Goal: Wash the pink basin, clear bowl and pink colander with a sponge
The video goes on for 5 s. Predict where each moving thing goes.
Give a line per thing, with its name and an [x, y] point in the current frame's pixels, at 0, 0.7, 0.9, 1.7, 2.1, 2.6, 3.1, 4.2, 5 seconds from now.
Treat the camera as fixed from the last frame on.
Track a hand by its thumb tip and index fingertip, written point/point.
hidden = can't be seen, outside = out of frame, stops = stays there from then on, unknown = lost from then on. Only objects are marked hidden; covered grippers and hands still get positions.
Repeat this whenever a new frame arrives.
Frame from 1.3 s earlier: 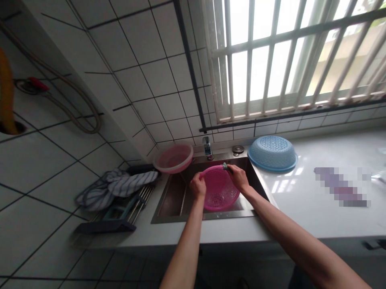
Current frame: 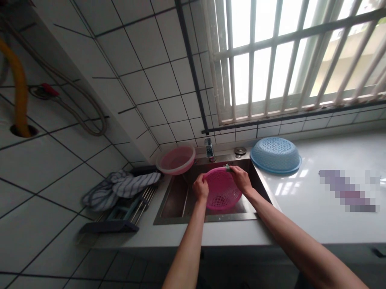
green sponge cloth: [228, 168] [217, 173] [224, 169] [232, 172] [237, 168] [210, 181] [218, 171] [216, 175] [219, 173]
left hand: [205, 177]/[209, 175] [208, 179]/[213, 175] [200, 178]/[203, 175] [206, 179]/[209, 181] [215, 185]/[217, 177] [203, 172]/[208, 182] [203, 172]/[207, 183] [212, 176]/[216, 175] [206, 172]/[209, 182]
right hand: [230, 173]/[226, 169] [224, 178]/[218, 174] [227, 174]/[224, 170] [234, 164]/[228, 165] [240, 161]/[236, 162] [210, 197]/[202, 194] [218, 179]/[215, 173] [217, 180]/[212, 175] [219, 177]/[214, 173]

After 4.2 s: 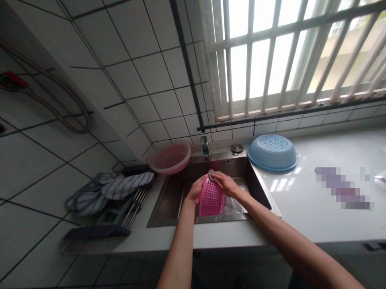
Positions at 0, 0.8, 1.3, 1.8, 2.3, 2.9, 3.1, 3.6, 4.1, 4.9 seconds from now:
pink colander: [212, 195] [214, 192] [214, 187] [215, 188] [214, 191] [215, 186] [218, 188] [214, 192] [217, 188] [216, 186]
green sponge cloth: [212, 175] [215, 173] [215, 171] [214, 172] [205, 179] [213, 176] [218, 174] [208, 183] [213, 177] [212, 178]
left hand: [208, 177]/[212, 175] [201, 172]/[205, 183] [201, 170]/[209, 178] [202, 171]/[207, 179] [196, 171]/[199, 182] [206, 174]/[209, 177] [209, 177]/[212, 179] [206, 172]/[208, 177] stops
right hand: [213, 181]/[208, 176] [215, 178]/[210, 173] [214, 176]/[209, 172] [215, 177]/[209, 173] [212, 187]/[203, 185] [216, 177]/[209, 171] [219, 174]/[218, 166] [207, 189]/[200, 184] [213, 184]/[206, 183] [215, 180]/[210, 176]

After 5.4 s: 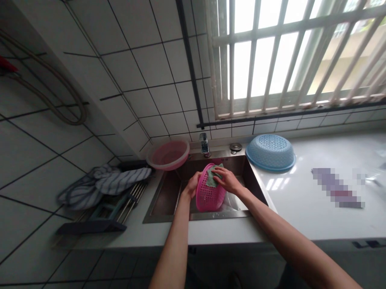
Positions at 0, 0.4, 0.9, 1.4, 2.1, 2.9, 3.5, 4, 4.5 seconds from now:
pink colander: [210, 189] [214, 181] [210, 186] [213, 180] [210, 190] [213, 184] [214, 186] [214, 181] [211, 184]
green sponge cloth: [212, 176] [207, 171] [212, 172] [217, 168] [208, 178] [206, 180] [210, 176] [205, 180] [204, 176]
left hand: [204, 170]/[208, 175] [203, 169]/[206, 170] [204, 170]/[208, 176] [201, 170]/[206, 174] [204, 171]/[207, 174] [202, 170]/[207, 172] [207, 171]/[210, 175] [202, 168]/[205, 176] [198, 169]/[201, 178]
right hand: [215, 177]/[211, 171] [206, 189]/[198, 187] [213, 179]/[207, 176] [223, 168]/[220, 163] [206, 186]/[200, 180] [208, 184]/[201, 180] [211, 178]/[208, 171] [207, 187]/[199, 184] [206, 192]/[199, 191]

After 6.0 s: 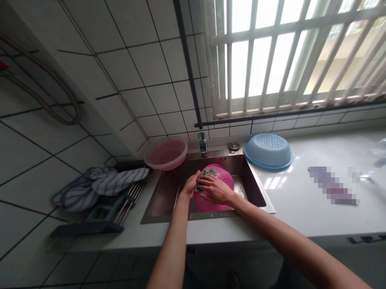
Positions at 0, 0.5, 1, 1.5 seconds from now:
green sponge cloth: [204, 177] [206, 175] [214, 174] [219, 173]
right hand: [201, 195]/[196, 188] [200, 197]/[196, 191] [217, 171]/[215, 171] [212, 174]/[217, 174]

